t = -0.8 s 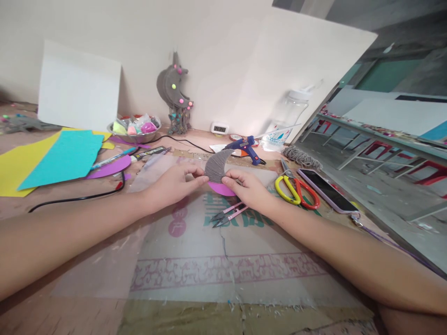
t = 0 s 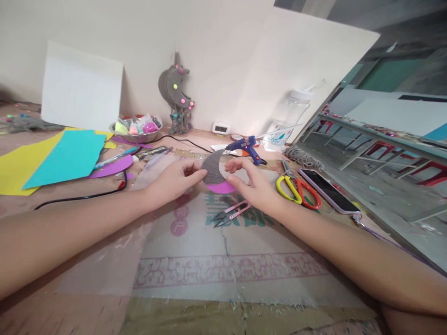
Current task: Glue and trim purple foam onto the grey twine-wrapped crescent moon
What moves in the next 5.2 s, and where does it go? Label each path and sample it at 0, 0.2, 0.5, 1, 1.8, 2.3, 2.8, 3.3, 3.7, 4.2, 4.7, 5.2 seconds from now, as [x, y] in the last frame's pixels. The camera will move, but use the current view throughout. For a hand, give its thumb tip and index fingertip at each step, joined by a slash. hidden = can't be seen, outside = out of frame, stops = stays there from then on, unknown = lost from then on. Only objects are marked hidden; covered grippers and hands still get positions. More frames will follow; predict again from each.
pink thread snips: [232, 212] [230, 214] [219, 211] [218, 192] [218, 189] [218, 188] [219, 187] [218, 186] [221, 183] [233, 178] [233, 184] [231, 187]
left hand: [208, 172]/[200, 182] [204, 168]/[197, 179] [204, 171]/[200, 179] [206, 171]/[199, 181] [206, 175]/[200, 181] [207, 175]/[200, 183] [207, 176]/[201, 185] [208, 173]/[201, 182] [207, 170]/[201, 181] [201, 161]/[197, 175] [212, 177]/[212, 179] [211, 176]/[210, 178]
right hand: [229, 178]/[227, 174] [230, 219]/[226, 208] [225, 217]/[219, 212] [223, 195]/[215, 188] [223, 189]/[219, 183] [222, 191]/[219, 185] [223, 190]/[219, 185] [223, 190]/[219, 184] [226, 187]/[221, 181] [229, 182]/[228, 174] [238, 185]/[232, 186] [235, 188]/[226, 188]

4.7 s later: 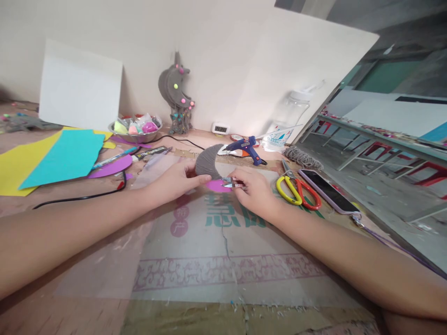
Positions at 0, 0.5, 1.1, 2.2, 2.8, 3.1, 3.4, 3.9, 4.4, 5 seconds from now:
purple foam crescent with grey twine: [209, 171] [206, 174] [205, 177] [209, 180] [208, 180] [208, 181] [208, 182] [206, 174] stops
pink thread snips: [233, 184] [231, 187] [231, 182] [225, 178] [225, 180] [224, 182] [223, 183] [232, 184] stops
left hand: [212, 178]/[212, 180] [211, 176]/[210, 178] [207, 166]/[209, 179] [210, 170]/[210, 184] [209, 170]/[209, 183] [210, 170]/[209, 184] [211, 172]/[209, 185] [207, 163]/[206, 177] [212, 175]/[209, 179] [204, 162]/[203, 177]
right hand: [238, 185]/[232, 187] [235, 188]/[226, 188] [226, 187]/[226, 180] [225, 182]/[222, 177] [223, 184]/[221, 180] [222, 186]/[220, 180] [222, 186]/[219, 182] [226, 189]/[226, 179] [237, 188]/[226, 187] [236, 187]/[227, 186]

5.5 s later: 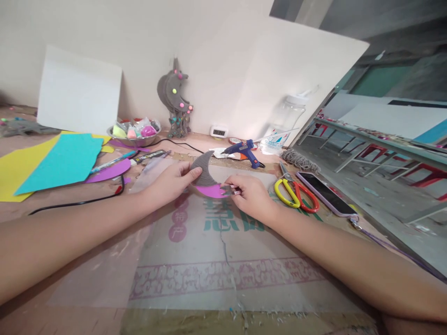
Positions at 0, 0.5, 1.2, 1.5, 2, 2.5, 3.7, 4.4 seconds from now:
pink thread snips: [231, 190] [230, 191] [239, 196] [237, 167] [231, 172] stops
blue hot glue gun: [242, 149] [242, 149] [242, 149] [242, 149] [242, 149] [242, 149] [242, 149] [248, 177]
left hand: [205, 169]/[202, 179] [203, 169]/[203, 174] [199, 164]/[194, 175] [202, 165]/[195, 178] [203, 167]/[196, 181] [205, 170]/[197, 182] [205, 172]/[199, 183] [201, 167]/[192, 179]
right hand: [233, 191]/[225, 190] [234, 191]/[225, 191] [234, 195]/[221, 187] [237, 174]/[231, 164] [233, 179]/[226, 170] [232, 181]/[225, 171] [241, 154]/[246, 154] [238, 186]/[240, 193]

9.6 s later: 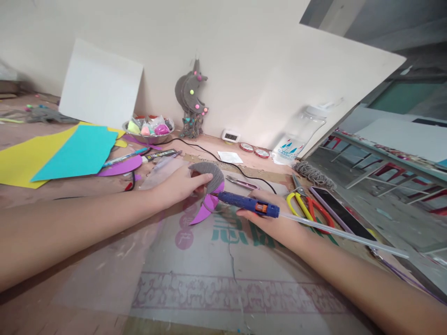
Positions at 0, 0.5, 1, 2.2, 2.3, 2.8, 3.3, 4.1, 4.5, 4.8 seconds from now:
blue hot glue gun: [248, 205] [250, 206] [253, 200] [259, 193] [259, 193] [260, 191] [260, 190] [261, 191] [258, 187] [269, 166]
right hand: [236, 212]/[249, 210] [237, 214]/[248, 210] [242, 208]/[251, 206] [246, 200]/[251, 197] [246, 199]/[252, 197] [247, 197]/[253, 198] [248, 196]/[252, 194] [248, 196]/[251, 194] [248, 193]/[249, 190] [262, 174]/[260, 179]

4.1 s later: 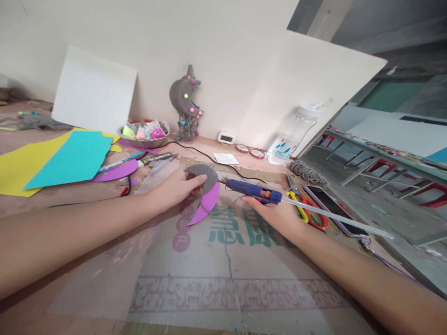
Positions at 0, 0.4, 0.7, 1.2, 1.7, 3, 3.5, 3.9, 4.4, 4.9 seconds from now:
purple foam crescent with grey twine: [210, 187] [210, 186] [210, 186] [212, 187] [211, 187] [209, 186] [210, 187] [212, 192] [213, 193] [214, 195]
blue hot glue gun: [254, 191] [251, 188] [261, 168] [240, 150] stops
left hand: [210, 178]/[201, 189] [211, 177]/[201, 189] [211, 177]/[201, 188] [211, 178]/[202, 189] [211, 177]/[202, 189] [209, 175]/[200, 188] [208, 176]/[199, 189] [211, 182]/[202, 195] [213, 184]/[203, 196] [213, 186]/[204, 198]
right hand: [243, 196]/[246, 195] [243, 194]/[244, 191] [255, 175]/[254, 179] [239, 152]/[242, 153] [244, 165]/[248, 160] [223, 192]/[228, 188] [225, 191]/[225, 187] [226, 189]/[226, 191] stops

